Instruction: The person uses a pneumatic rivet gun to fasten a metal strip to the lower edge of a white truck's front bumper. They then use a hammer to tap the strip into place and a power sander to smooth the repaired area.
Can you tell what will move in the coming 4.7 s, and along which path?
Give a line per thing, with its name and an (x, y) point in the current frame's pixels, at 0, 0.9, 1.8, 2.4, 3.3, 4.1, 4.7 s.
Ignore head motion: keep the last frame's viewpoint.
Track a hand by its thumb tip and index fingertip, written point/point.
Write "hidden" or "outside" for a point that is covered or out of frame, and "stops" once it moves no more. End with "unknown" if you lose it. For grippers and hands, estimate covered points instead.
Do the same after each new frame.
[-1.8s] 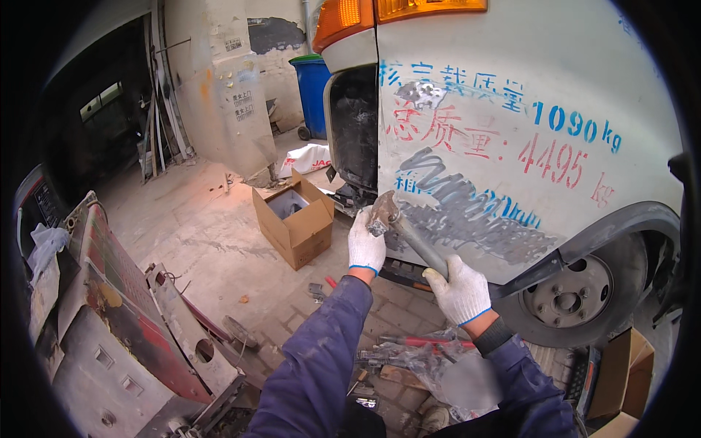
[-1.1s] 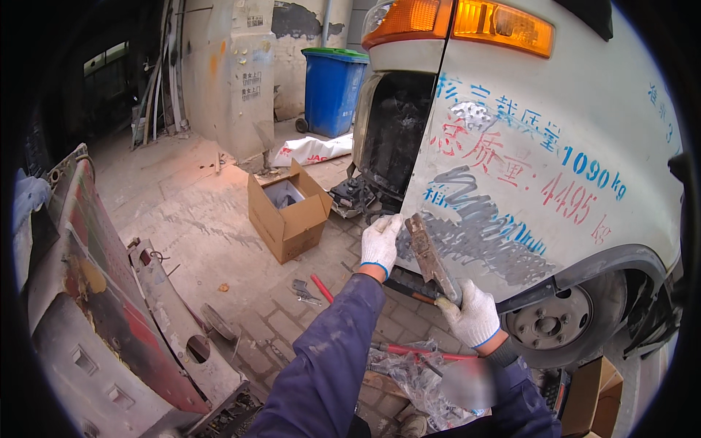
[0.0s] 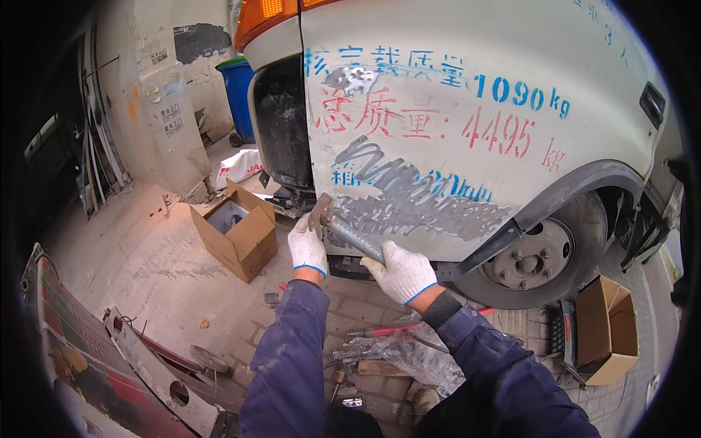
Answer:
claw hammer with grey handle: (345, 232) (499, 246) (476, 268) (481, 271) (482, 259) (473, 248) (391, 171)
left hand: (317, 214)/(321, 209) (423, 227)/(414, 185) (427, 287)/(439, 257) (425, 287)/(438, 257) (371, 106)/(325, 58) (415, 166)/(398, 107) (367, 192)/(350, 138)
right hand: (365, 264)/(387, 258) (490, 274)/(496, 279) (480, 290)/(493, 290) (484, 293)/(497, 293) (481, 286)/(488, 287) (470, 277)/(477, 278) (416, 205)/(433, 196)

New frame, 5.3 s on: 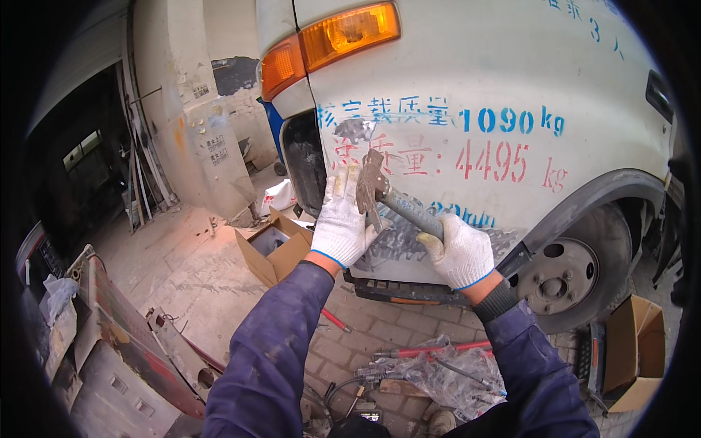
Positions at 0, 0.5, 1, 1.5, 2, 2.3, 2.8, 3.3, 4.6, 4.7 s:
claw hammer with grey handle: (396, 200) (414, 176) (466, 250) (491, 251) (481, 253) (497, 242) (535, 237) (545, 243) (463, 290) (475, 294)
left hand: (384, 224)/(364, 176) (382, 224)/(361, 174) (372, 177)/(333, 133) (430, 205)/(423, 152) (392, 167)/(350, 118) (447, 154)/(420, 95) (431, 275)/(454, 245) (430, 257)/(450, 225) (431, 287)/(443, 255) (431, 284)/(446, 255)
right hand: (421, 224)/(443, 222) (432, 219)/(458, 221) (464, 295)/(474, 290) (486, 298)/(488, 301) (479, 294)/(482, 299) (491, 285)/(485, 296) (526, 275)/(509, 290) (535, 279)/(518, 293) (468, 318)/(476, 308) (469, 322)/(478, 312)

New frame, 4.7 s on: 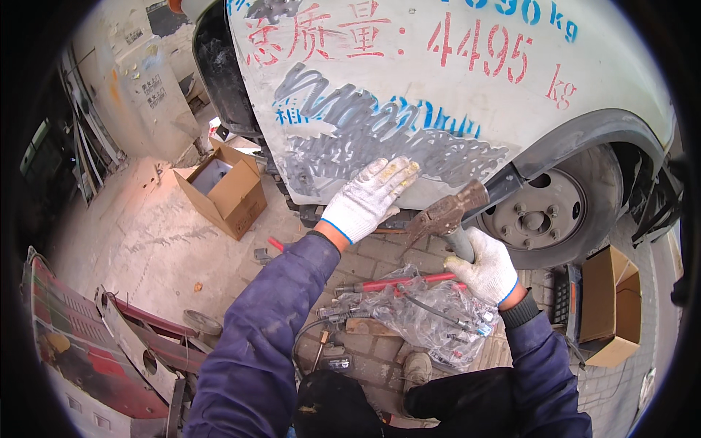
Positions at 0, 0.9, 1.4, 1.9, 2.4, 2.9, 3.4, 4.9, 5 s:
claw hammer with grey handle: (452, 224) (397, 233) (396, 212) (396, 231) (401, 211) (385, 246) (388, 217) (485, 267) (484, 270)
left hand: (395, 209)/(412, 173) (345, 213)/(356, 178) (350, 217)/(353, 180) (350, 219)/(351, 179) (348, 221)/(350, 181) (347, 222)/(349, 181) (343, 223)/(347, 181) (303, 233)/(321, 201) (298, 237)/(306, 202)
right hand: (445, 261)/(456, 247) (408, 246)/(429, 234) (405, 238)/(429, 229) (407, 243)/(427, 226) (408, 239)/(433, 233) (397, 245)/(423, 234) (399, 236)/(423, 228) (480, 289)/(493, 292) (481, 293)/(496, 298)

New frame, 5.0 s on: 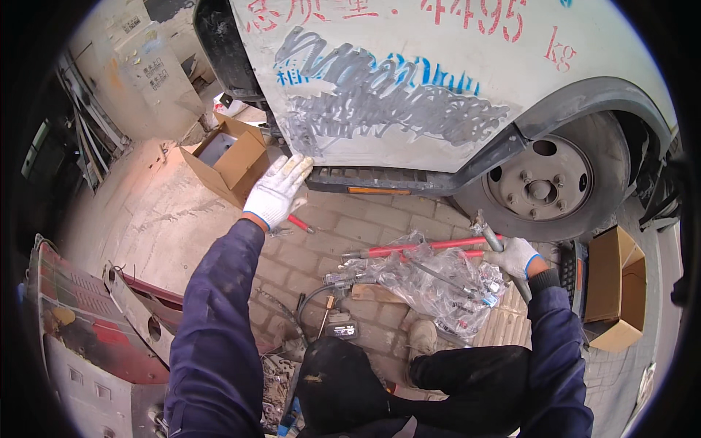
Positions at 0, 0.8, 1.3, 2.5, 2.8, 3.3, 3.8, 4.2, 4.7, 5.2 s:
claw hammer with grey handle: (490, 235) hidden hidden (476, 293) hidden hidden hidden hidden hidden hidden
left hand: (302, 201)/(310, 165) (295, 362)/(291, 357) (337, 200)/(297, 185) (303, 382)/(301, 376) (317, 412)/(315, 411) (264, 378)/(262, 356) (236, 428)/(219, 415) outside outside outside
right hand: (486, 258)/(501, 265) (497, 337)/(504, 340) (505, 318)/(510, 323) (474, 315)/(481, 317) (459, 331)/(466, 332) (477, 328)/(481, 329) (514, 282)/(512, 283) (467, 236)/(462, 234) (253, 363)/(254, 351) outside/(204, 434)

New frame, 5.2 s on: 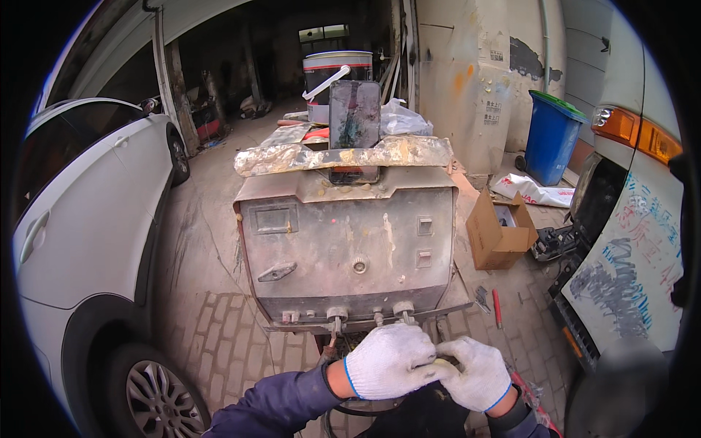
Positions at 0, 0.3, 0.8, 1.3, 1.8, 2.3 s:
left hand: (436, 374)/(421, 364) (428, 364)/(407, 357) (307, 157)/(295, 147) (314, 145)/(296, 149) (315, 144)/(296, 149) (310, 147)/(296, 150)
right hand: (429, 368)/(437, 352) (443, 383)/(428, 363) (446, 168)/(475, 141) (373, 123)/(409, 89) (527, 179)/(539, 159) (364, 132)/(403, 87)

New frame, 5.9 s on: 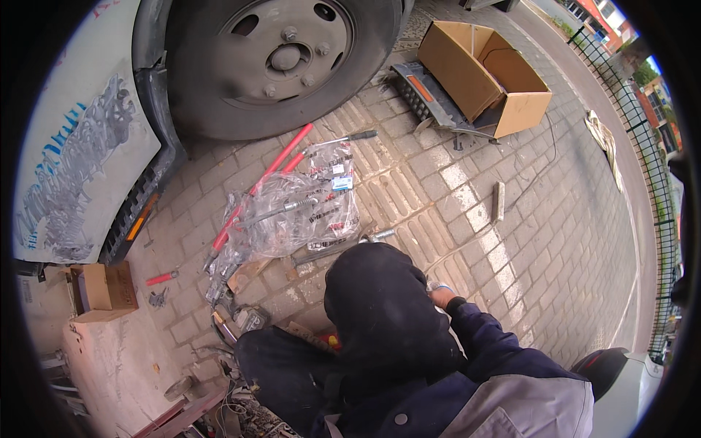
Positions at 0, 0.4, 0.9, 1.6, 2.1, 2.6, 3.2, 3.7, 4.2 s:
dirty white power strip: (499, 201) (458, 216) (410, 217) (308, 277) (201, 324) (228, 326) (228, 326) hidden hidden
dark power cord: (524, 186) (524, 186) (524, 186) (382, 234) (376, 234) (409, 198) (254, 311) (287, 218) (314, 272)
black power sander: hidden hidden hidden hidden hidden hidden hidden (490, 175) (461, 213)
large open cardboard box: (484, 79) (484, 79) (484, 79) (484, 79) (484, 79) (490, 68) (515, 99) (549, 153) (517, 201)
left hand: outside/(159, 434) (250, 311)/(249, 307) (232, 337)/(234, 332) (326, 300)/(310, 285) (209, 325)/(220, 304) (319, 297)/(306, 231) (131, 388)/(133, 384) (307, 315)/(262, 263) (276, 313)/(279, 302)
right hand: (422, 302)/(422, 301) (443, 256)/(448, 256) (418, 241)/(422, 240) (393, 187)/(378, 193) (504, 170)/(495, 175) (341, 240)/(321, 234) (530, 146)/(523, 139) (457, 181)/(444, 197) (397, 238)/(381, 235)

